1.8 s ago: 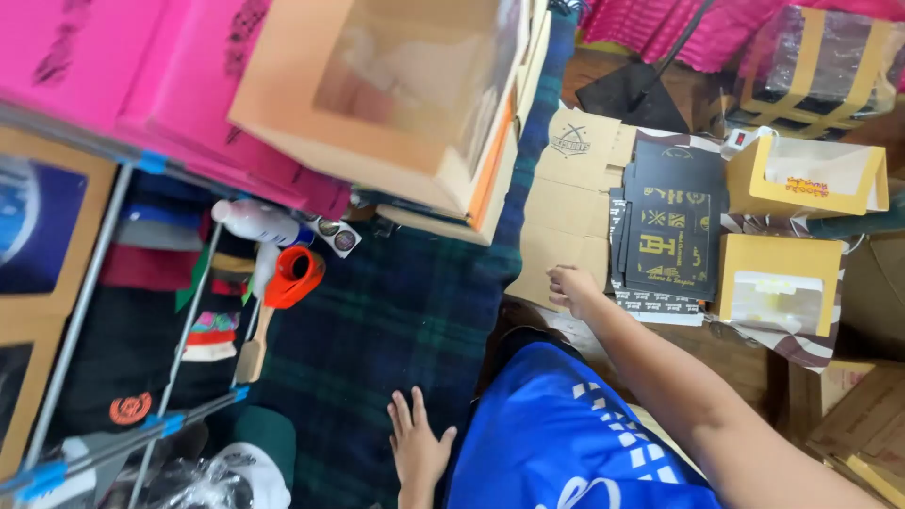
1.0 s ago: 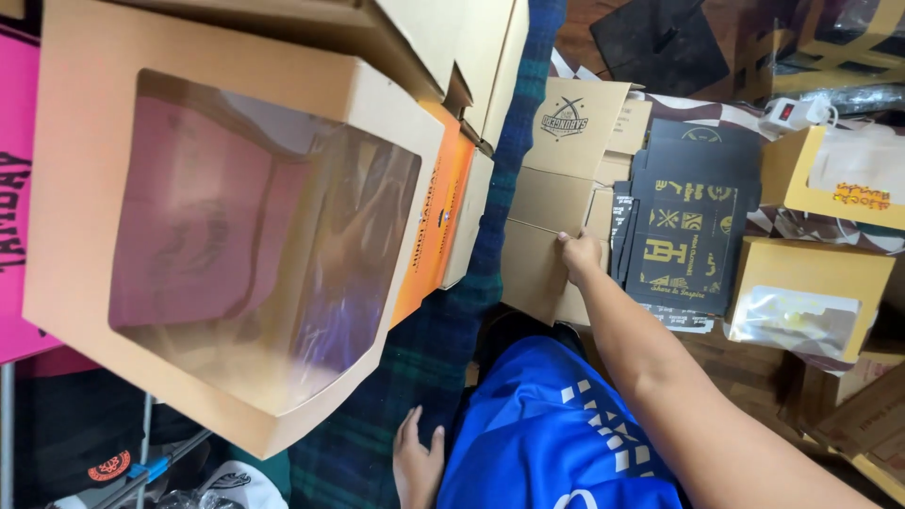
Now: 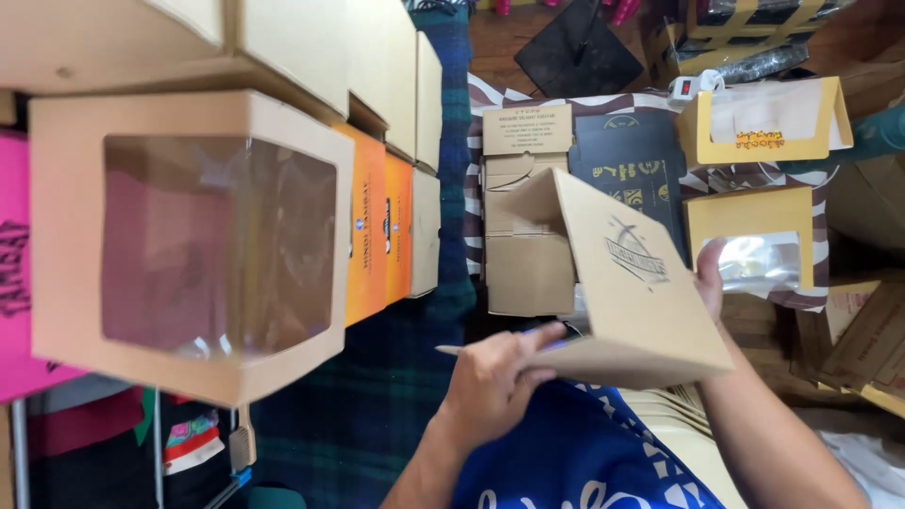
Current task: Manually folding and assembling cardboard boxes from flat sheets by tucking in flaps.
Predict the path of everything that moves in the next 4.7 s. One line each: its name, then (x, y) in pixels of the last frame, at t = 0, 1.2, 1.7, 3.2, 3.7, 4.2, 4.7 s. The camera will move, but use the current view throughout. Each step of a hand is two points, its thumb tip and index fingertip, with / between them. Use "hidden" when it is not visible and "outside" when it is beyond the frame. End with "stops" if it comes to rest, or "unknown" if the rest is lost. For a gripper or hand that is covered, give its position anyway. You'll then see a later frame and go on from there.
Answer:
brown Sabungero cardboard box: (622, 290) (411, 446) (384, 450) outside outside outside outside
left hand: (551, 367)/(558, 325) (427, 496)/(416, 467) (365, 477)/(353, 480) outside outside outside outside
right hand: (649, 268)/(611, 261) (482, 315)/(491, 332) (471, 354)/(444, 326) outside outside outside (426, 364)/(412, 342)

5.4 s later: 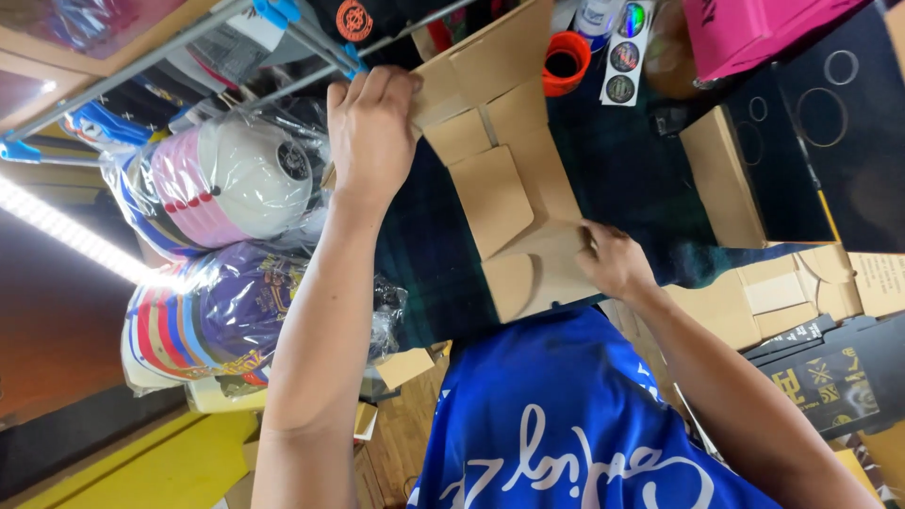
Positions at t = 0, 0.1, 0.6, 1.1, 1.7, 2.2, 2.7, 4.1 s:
brown Sabungero cardboard box: (502, 170) (501, 182) (486, 181) (471, 187) (475, 223) (490, 229) (496, 197) (493, 215)
left hand: (394, 105)/(414, 85) (395, 101)/(415, 83) (377, 111)/(399, 101) (340, 127)/(375, 91) (391, 272)/(381, 241) (526, 310)/(549, 322) (519, 302)/(460, 270) (498, 325)/(475, 256)
right hand: (584, 245)/(579, 223) (601, 250)/(578, 238) (527, 247)/(549, 196) (557, 250)/(582, 203) (602, 136)/(544, 126) (364, 109)/(387, 134) (552, 236)/(545, 207) (562, 278)/(597, 212)

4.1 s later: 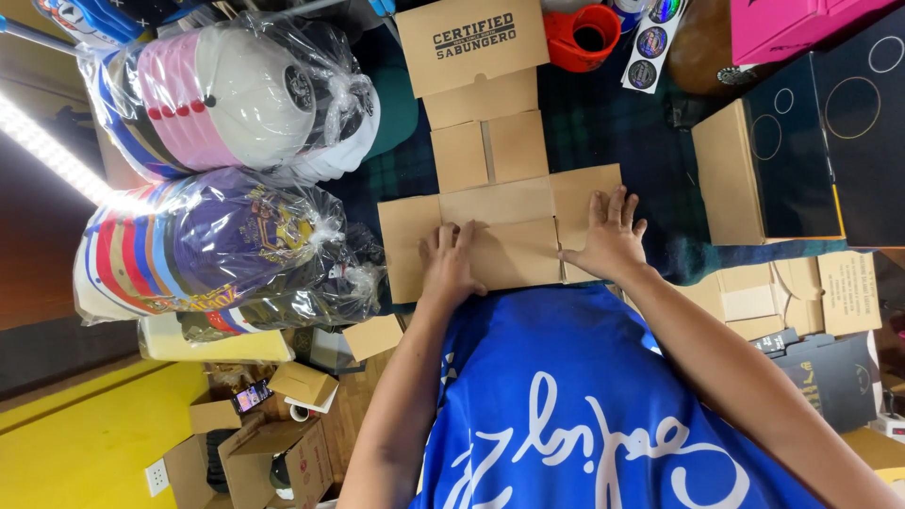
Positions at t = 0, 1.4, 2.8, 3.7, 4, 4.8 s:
brown Sabungero cardboard box: (495, 184) (507, 179) (517, 183) (516, 178) (520, 172) (508, 165)
left hand: (484, 296)/(471, 224) (515, 257)/(518, 215) (604, 282)/(569, 242) (519, 149)/(498, 139) (503, 131)/(490, 111) (564, 166)/(550, 174)
right hand: (555, 256)/(598, 195) (644, 242)/(655, 214) (661, 246)/(656, 217) (625, 269)/(610, 239) (629, 269)/(613, 233) (636, 262)/(622, 235)

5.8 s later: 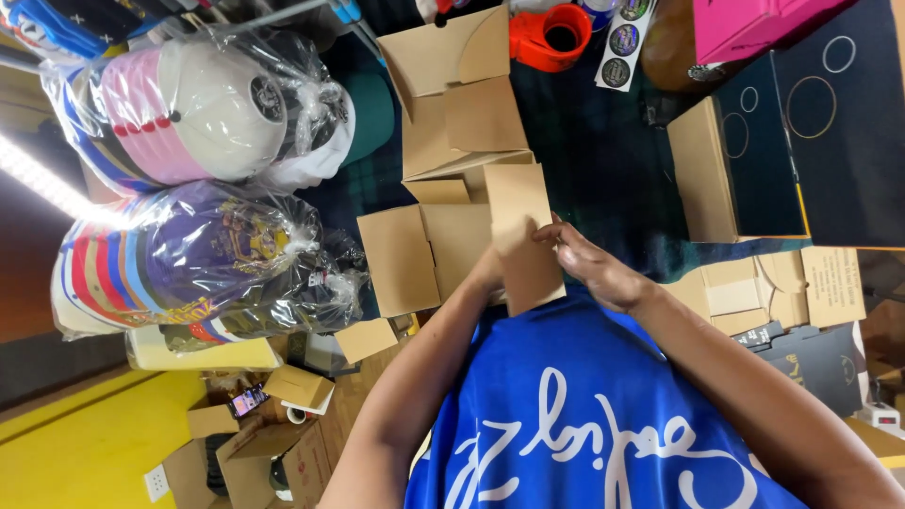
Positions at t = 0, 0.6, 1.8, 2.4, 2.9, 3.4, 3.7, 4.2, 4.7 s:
brown Sabungero cardboard box: (464, 184) (466, 180) (472, 194) (465, 192) (481, 188) (493, 177) (484, 171) stops
left hand: (551, 243)/(530, 202) (498, 197)/(518, 199) (545, 271)/(543, 235) (568, 255)/(533, 231) (581, 272)/(554, 234) (566, 252)/(547, 224) (589, 276)/(555, 276) (597, 261)/(559, 263) (453, 259)/(395, 212)
right hand: (557, 245)/(534, 239) (526, 230)/(548, 193) (530, 270)/(540, 210) (515, 145)/(536, 125) (550, 140)/(545, 139) (555, 140)/(555, 144) (546, 136)/(540, 136) (538, 150)/(542, 119) (482, 231)/(481, 214)

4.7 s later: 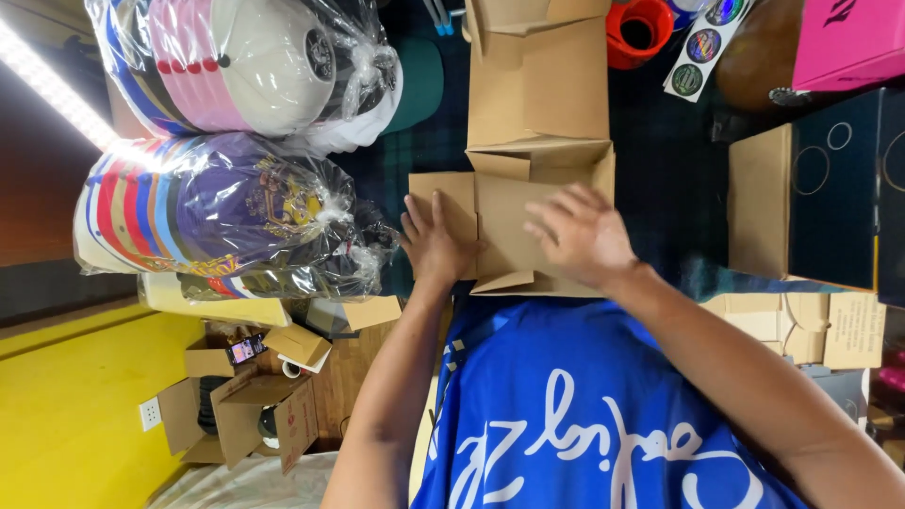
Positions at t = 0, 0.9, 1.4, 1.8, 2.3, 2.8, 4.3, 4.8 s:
brown Sabungero cardboard box: (534, 163) (550, 169) (557, 158) (545, 154) (541, 148) (531, 148) stops
left hand: (485, 249)/(433, 191) (481, 264)/(480, 214) (503, 295)/(478, 239) (493, 287)/(457, 242) (504, 279)/(478, 229) (508, 246)/(497, 231) (480, 249)/(464, 201) (506, 156)/(444, 113)
right hand: (527, 228)/(528, 209) (488, 247)/(495, 229) (499, 237)/(509, 218) (508, 195)/(537, 159) (528, 163)/(487, 200) (553, 175)/(537, 203) (515, 158)/(523, 139) (517, 154)/(578, 68)

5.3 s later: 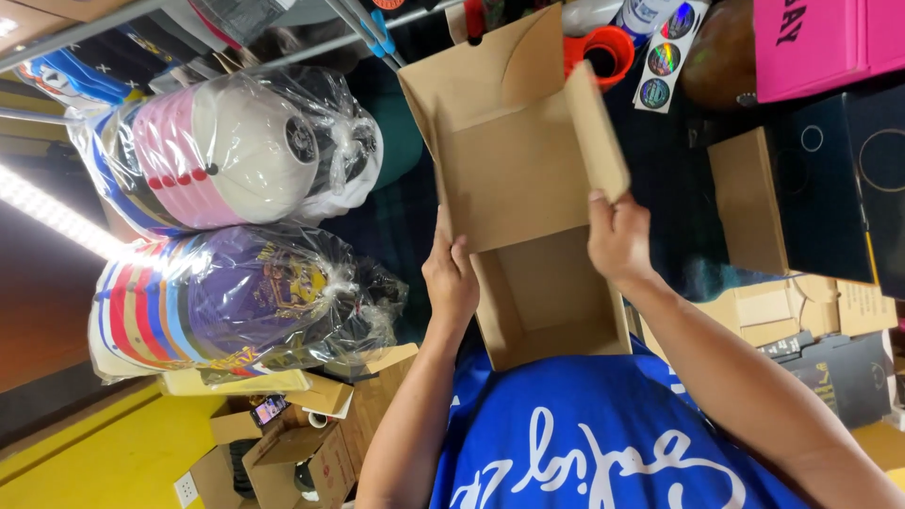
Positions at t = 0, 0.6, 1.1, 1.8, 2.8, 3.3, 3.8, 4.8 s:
brown Sabungero cardboard box: (530, 212) (550, 231) (552, 242) (573, 260) (581, 277) (558, 276) (563, 281) (545, 266)
left hand: (455, 236)/(438, 206) (505, 312)/(474, 260) (505, 280)/(459, 215) (483, 276)/(467, 239) (517, 287)/(523, 265) (507, 270)/(490, 248) (509, 271)/(448, 237) (496, 312)/(478, 250)
right hand: (595, 195)/(593, 201) (604, 257)/(640, 227) (601, 265)/(604, 230) (604, 236)/(604, 182) (627, 245)/(631, 189) (599, 259)/(602, 199) (604, 270)/(608, 212) (614, 198)/(614, 145)

